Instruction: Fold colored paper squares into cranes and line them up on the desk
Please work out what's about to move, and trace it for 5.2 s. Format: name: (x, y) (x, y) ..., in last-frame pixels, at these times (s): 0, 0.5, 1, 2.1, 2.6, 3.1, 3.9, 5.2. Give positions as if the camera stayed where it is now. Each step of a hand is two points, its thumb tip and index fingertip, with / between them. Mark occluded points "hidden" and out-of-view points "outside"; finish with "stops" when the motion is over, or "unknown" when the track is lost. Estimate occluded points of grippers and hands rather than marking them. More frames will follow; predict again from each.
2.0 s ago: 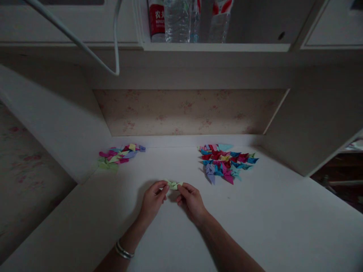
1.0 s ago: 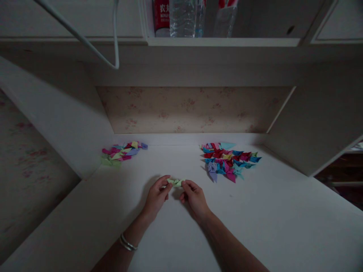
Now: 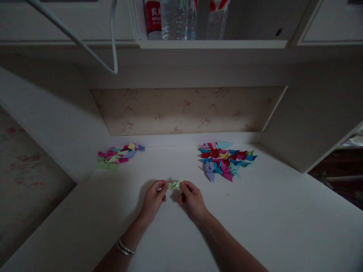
light green paper crane: (175, 185) (178, 186) (178, 185) (257, 172) (260, 165) (259, 165) stops
left hand: (168, 184)/(168, 183) (171, 185)/(171, 187) (170, 185)/(171, 189) (251, 166)/(250, 169) (257, 161)/(254, 162) (260, 161)/(253, 162) (173, 182)/(170, 191) (170, 184)/(175, 188)
right hand: (182, 182)/(178, 185) (185, 182)/(182, 185) (185, 181)/(182, 185) (200, 197)/(194, 191) unknown

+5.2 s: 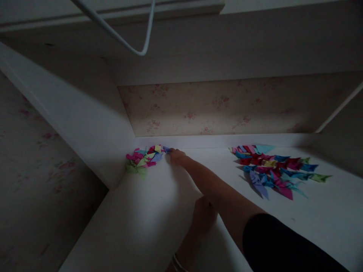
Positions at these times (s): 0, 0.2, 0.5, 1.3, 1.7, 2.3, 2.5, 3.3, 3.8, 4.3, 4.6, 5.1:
lavender paper crane: (168, 150) (168, 151) (183, 158) (226, 198) (225, 199) (225, 197) stops
left hand: (216, 201)/(223, 207) (216, 201)/(222, 208) (216, 196)/(216, 203) (224, 200)/(219, 196) (225, 201)/(222, 204) (223, 199)/(220, 203) (224, 199)/(221, 205) (227, 202)/(223, 205) stops
right hand: (170, 160)/(170, 156) (169, 159)/(170, 156) (187, 162)/(185, 157) (240, 202)/(237, 195) (239, 202)/(236, 195) (238, 202)/(235, 207) (239, 200)/(236, 206) (241, 199)/(236, 203) (241, 199)/(236, 202) (241, 199)/(235, 202) stops

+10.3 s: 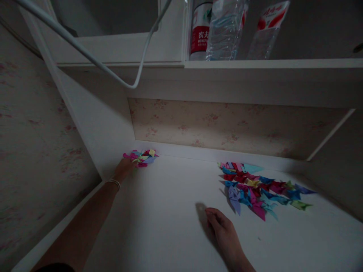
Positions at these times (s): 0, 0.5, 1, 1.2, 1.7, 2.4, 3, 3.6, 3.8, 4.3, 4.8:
light green paper crane: (137, 160) (139, 159) (158, 171) (171, 179) (206, 211) (204, 220) (209, 215) (207, 210) (206, 209) (204, 205) (204, 206)
right hand: (208, 211)/(204, 212) (208, 212)/(205, 212) (208, 211)/(205, 212) (209, 212)/(205, 212) (219, 209)/(212, 199) (209, 223)/(203, 217) (209, 219)/(206, 208) (210, 223)/(208, 205) (210, 227)/(207, 205) (209, 230)/(205, 207) (209, 233)/(204, 208)

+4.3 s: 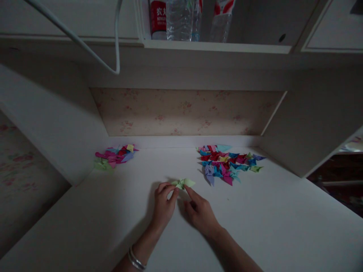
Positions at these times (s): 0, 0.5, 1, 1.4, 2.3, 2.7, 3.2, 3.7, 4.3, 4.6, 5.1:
light green paper crane: (182, 184) (181, 184) (180, 187) (185, 190) (186, 193) (184, 193) (185, 190) (214, 190) stops
left hand: (177, 189)/(178, 188) (179, 189)/(180, 189) (176, 187)/(177, 191) (182, 192)/(182, 198) (181, 191)/(183, 196) (180, 190)/(182, 193) (181, 189)/(182, 191) (210, 186)/(212, 189) (209, 186)/(211, 191) (210, 187)/(212, 192) (191, 201)/(191, 211)
right hand: (188, 204)/(184, 185) (188, 206)/(183, 187) (192, 193)/(188, 186) (187, 197)/(187, 185) (190, 191)/(189, 188) (191, 191)/(190, 201) (180, 224)/(182, 231) (175, 230)/(180, 234) (176, 230)/(179, 234) (175, 230)/(179, 235) (176, 224)/(177, 233)

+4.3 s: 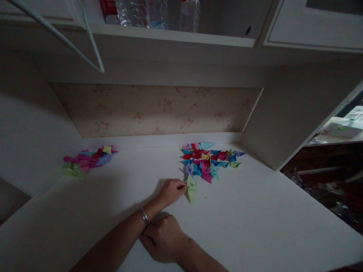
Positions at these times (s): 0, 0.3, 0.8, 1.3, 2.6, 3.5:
left hand: (186, 186)/(188, 191) (187, 188)/(189, 192) (163, 204)/(164, 215) (156, 208)/(156, 220) (157, 209)/(160, 216) (157, 208)/(160, 214)
right hand: (145, 238)/(149, 241) (145, 238)/(150, 242) (147, 231)/(148, 240) (148, 228)/(147, 240) (146, 229)/(147, 239) (139, 243)/(136, 251)

